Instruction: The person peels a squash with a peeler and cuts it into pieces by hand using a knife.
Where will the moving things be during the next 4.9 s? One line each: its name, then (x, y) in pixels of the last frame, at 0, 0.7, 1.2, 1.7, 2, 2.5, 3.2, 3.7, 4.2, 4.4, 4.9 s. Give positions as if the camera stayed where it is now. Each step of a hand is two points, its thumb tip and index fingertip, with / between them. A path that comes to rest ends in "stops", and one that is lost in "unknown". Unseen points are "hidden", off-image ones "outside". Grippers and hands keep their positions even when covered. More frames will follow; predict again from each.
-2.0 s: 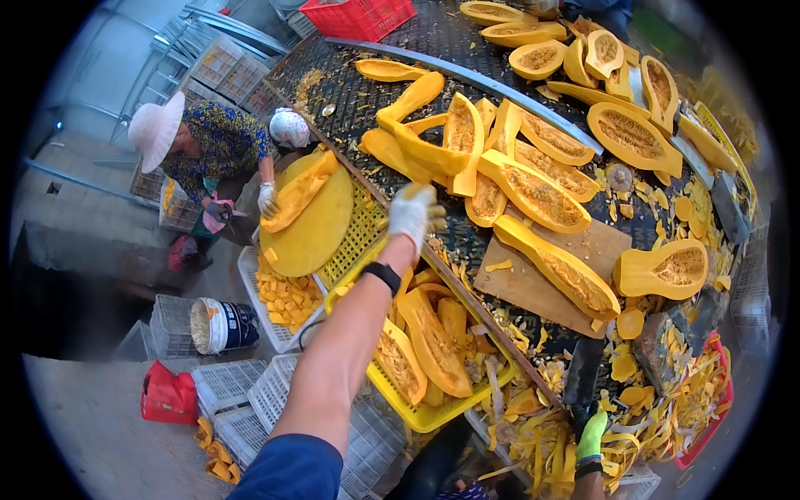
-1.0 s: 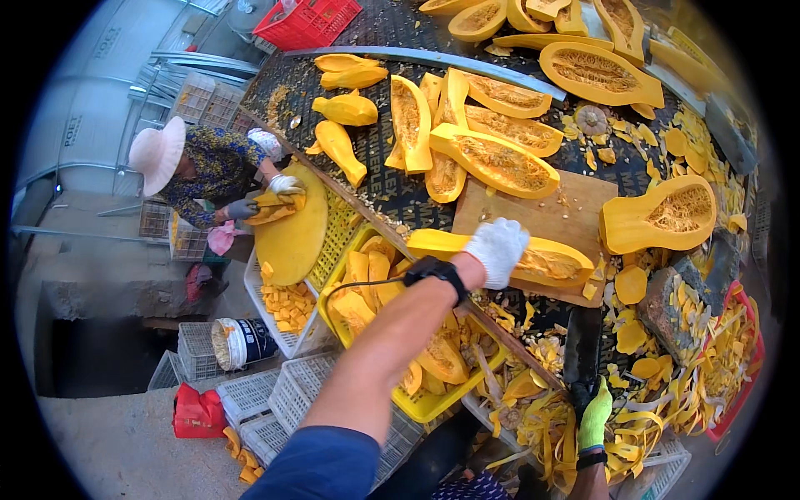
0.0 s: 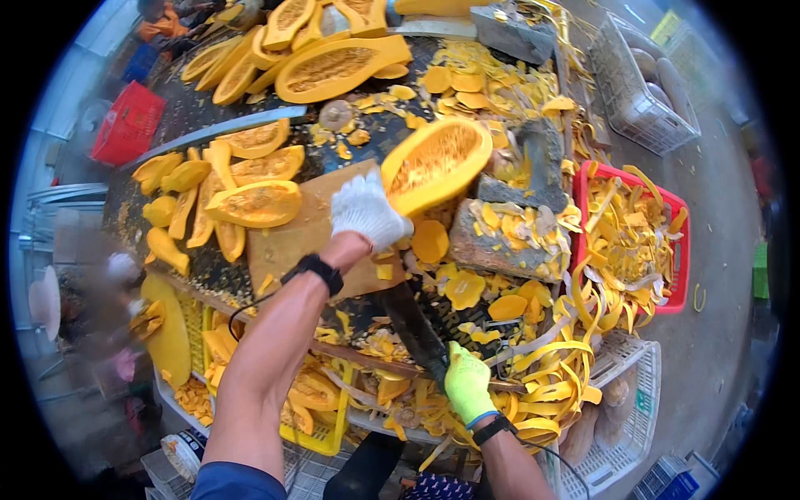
cleaver with wooden handle: (415, 327) (441, 329) (335, 286) (288, 252) (299, 247) (313, 226) (391, 278) (408, 310) (418, 300) (454, 328) (402, 316)
peeled squash half: (425, 172) (280, 281) (307, 269) (330, 274) (333, 265) (344, 259) (340, 261) (339, 262) (321, 284) (325, 297) (324, 294)
left hand: (403, 222)/(377, 179) (303, 293)/(294, 295) (302, 281)/(297, 288) (336, 298)/(329, 302) (341, 295)/(332, 304) (354, 288)/(345, 295) (344, 290)/(341, 294) (337, 286)/(335, 292) (326, 284)/(321, 281) (319, 299)/(318, 294) (325, 300)/(323, 294)
right hand: (446, 361)/(454, 351) (459, 363)/(462, 356) (354, 347)/(360, 325) (307, 296)/(315, 281) (320, 286)/(326, 277) (333, 244)/(341, 250) (418, 308)/(425, 304) (437, 336)/(440, 335) (451, 322)/(449, 319) (479, 352)/(476, 346) (396, 302)/(405, 258)

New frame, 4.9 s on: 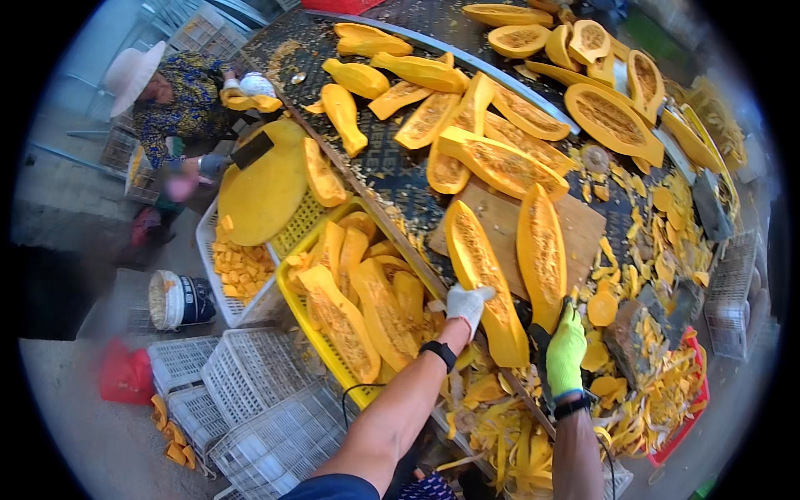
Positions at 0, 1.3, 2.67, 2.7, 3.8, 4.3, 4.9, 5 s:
cleaver with wooden handle: (540, 344) (490, 289) (554, 378) (554, 380) (545, 297) (574, 423) outside outside
peeled squash half: (485, 281) (360, 120) stops
long peeled squash wedge: (541, 256) (392, 91) stops
ragged squash slice: (322, 172) (326, 181) (491, 343) (497, 344) (498, 314) (504, 370) (688, 451) (703, 451)
left hand: (490, 289)/(486, 281) (334, 191)/(324, 201) (461, 369)/(463, 350) (466, 367)/(469, 348) (484, 320)/(467, 312) (469, 382)/(461, 369) (671, 449)/(679, 425) (673, 451)/(679, 430)
right hand: (543, 331)/(575, 305) (511, 267)/(512, 255) (578, 410)/(594, 397) (578, 415)/(593, 402) (561, 342)/(565, 337) (550, 454)/(548, 456) outside outside

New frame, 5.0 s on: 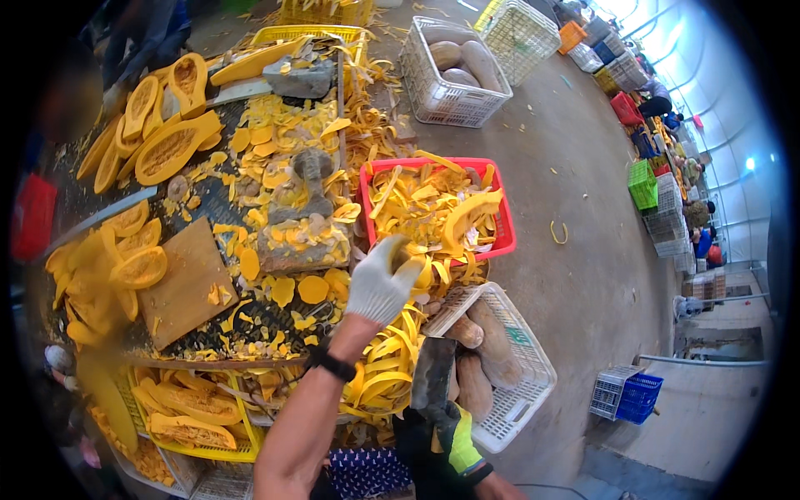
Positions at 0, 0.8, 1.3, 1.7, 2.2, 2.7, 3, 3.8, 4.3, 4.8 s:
cleaver with wooden handle: (432, 377) (352, 355) (337, 380) (463, 369) (506, 368) (415, 381) (296, 402) (272, 365) (250, 340) (250, 340)
metal peeler: hidden hidden hidden (322, 326) (326, 313) (274, 322) (225, 336) (197, 328) stops
left hand: (413, 269)/(402, 248) (299, 392)/(291, 383) (248, 301)/(235, 279) (315, 315)/(290, 296) (328, 311)/(319, 296) (267, 337)/(263, 326) (229, 350)/(225, 340) (187, 339)/(181, 333) (234, 363)/(234, 356) (373, 396)/(343, 368)
right hand: (430, 407)/(430, 413) (368, 381)/(370, 383) (361, 406)/(362, 409) (462, 397)/(454, 398) (497, 388)/(490, 389) (423, 406)/(418, 409) (323, 414)/(317, 413) (289, 382)/(290, 380) (306, 358)/(304, 343) (395, 347)/(409, 311)

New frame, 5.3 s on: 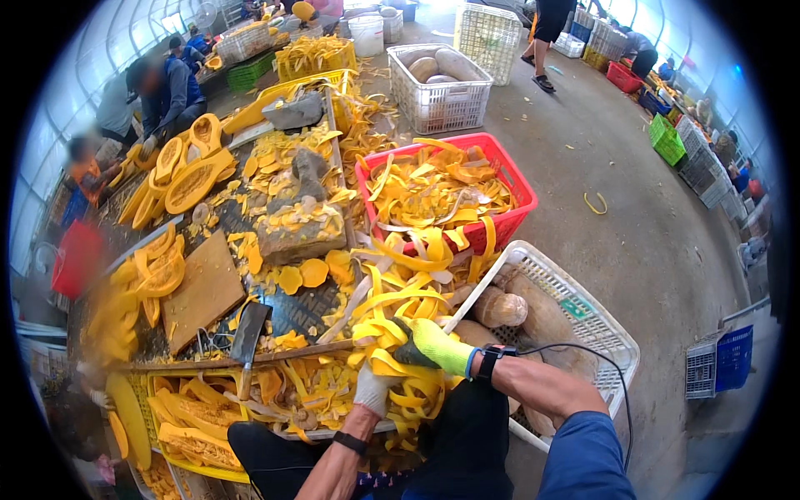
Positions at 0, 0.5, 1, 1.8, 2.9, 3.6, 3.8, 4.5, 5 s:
bunch of squash peel strips: (398, 327) (438, 187) (428, 201) stops
large whole tan squash: (475, 340) (475, 340) (475, 340) (475, 340) (510, 374) (557, 339) (545, 303) (293, 270) (281, 272)
left hand: (404, 366)/(400, 352) (445, 218)/(428, 188) (369, 337)/(366, 327) (442, 346)/(441, 330) (495, 388)/(497, 351) (559, 355)/(569, 301) (572, 344)/(582, 249) (252, 228)/(250, 225) (267, 285)/(254, 279)
right hand: (398, 349)/(388, 335) (480, 183)/(488, 156) (536, 371)/(538, 367) (481, 347)/(478, 342) (529, 381)/(520, 380) (555, 335)/(542, 331) (554, 290)/(533, 282) (331, 232)/(322, 231) (339, 260)/(343, 253)

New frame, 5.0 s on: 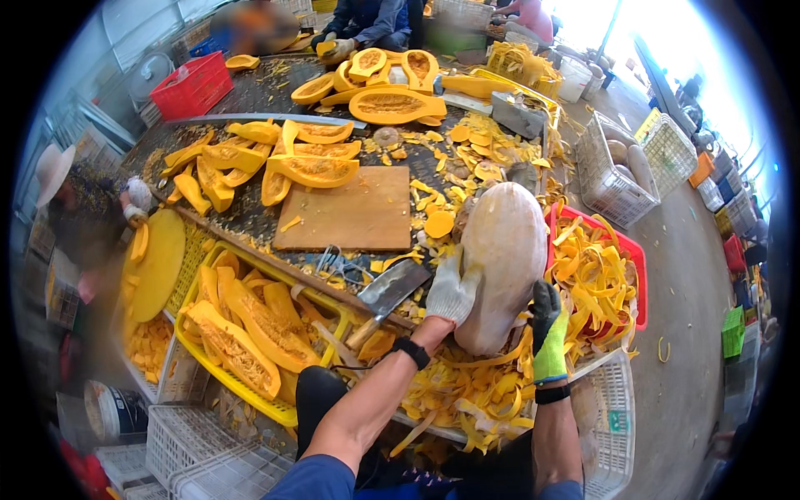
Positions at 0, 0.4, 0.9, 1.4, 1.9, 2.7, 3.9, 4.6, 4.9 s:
metal peeler: (332, 264) (319, 263) (304, 261) (348, 256) (338, 243) (476, 397) (527, 387) (588, 306) (540, 200)
left hand: (481, 269)/(463, 251) (363, 266)/(357, 257) (345, 267)/(342, 261) (348, 261)/(347, 247) (357, 240)/(352, 234) (462, 391)/(465, 359) (397, 386)/(396, 359) (505, 294)/(482, 250) (527, 298)/(499, 237)
right hand: (544, 290)/(541, 283) (532, 330)/(527, 318) (539, 363)/(535, 354) (530, 362)/(524, 354) (507, 354)/(505, 338) (477, 385)/(478, 370) (530, 405)/(530, 387) (586, 315)/(580, 304) (547, 212)/(549, 213)

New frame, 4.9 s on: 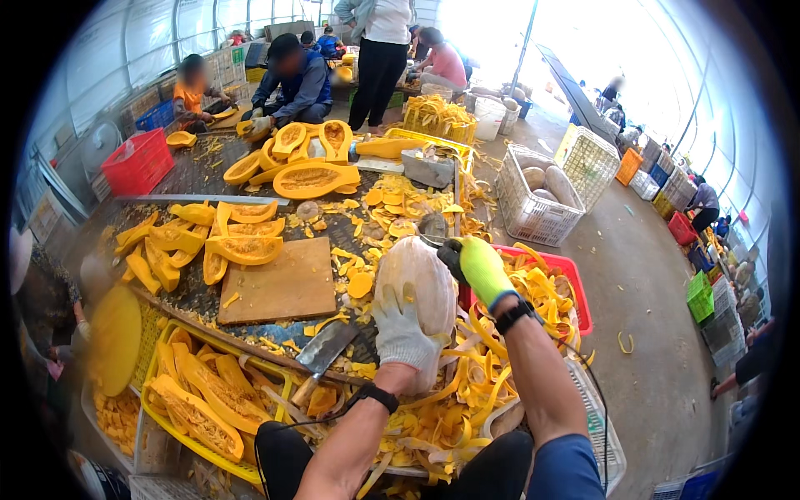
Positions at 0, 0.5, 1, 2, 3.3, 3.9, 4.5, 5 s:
metal peeler: (438, 242) (436, 247) (444, 298) (478, 319) (438, 397) (433, 336) (431, 320) (415, 396)
left hand: (445, 333)/(405, 284) (448, 331)/(409, 286) (422, 327)/(409, 284) (438, 287)/(410, 252) (414, 285)/(393, 261) (404, 285)/(393, 262) (391, 283)/(383, 260) (392, 285)/(382, 263)
right hand: (447, 251)/(452, 252) (440, 260)/(444, 265) (448, 323)/(451, 311) (487, 343)/(474, 330) (430, 410)/(438, 398) (436, 373)/(438, 349) (435, 344)/(442, 328) (419, 426)/(419, 402)

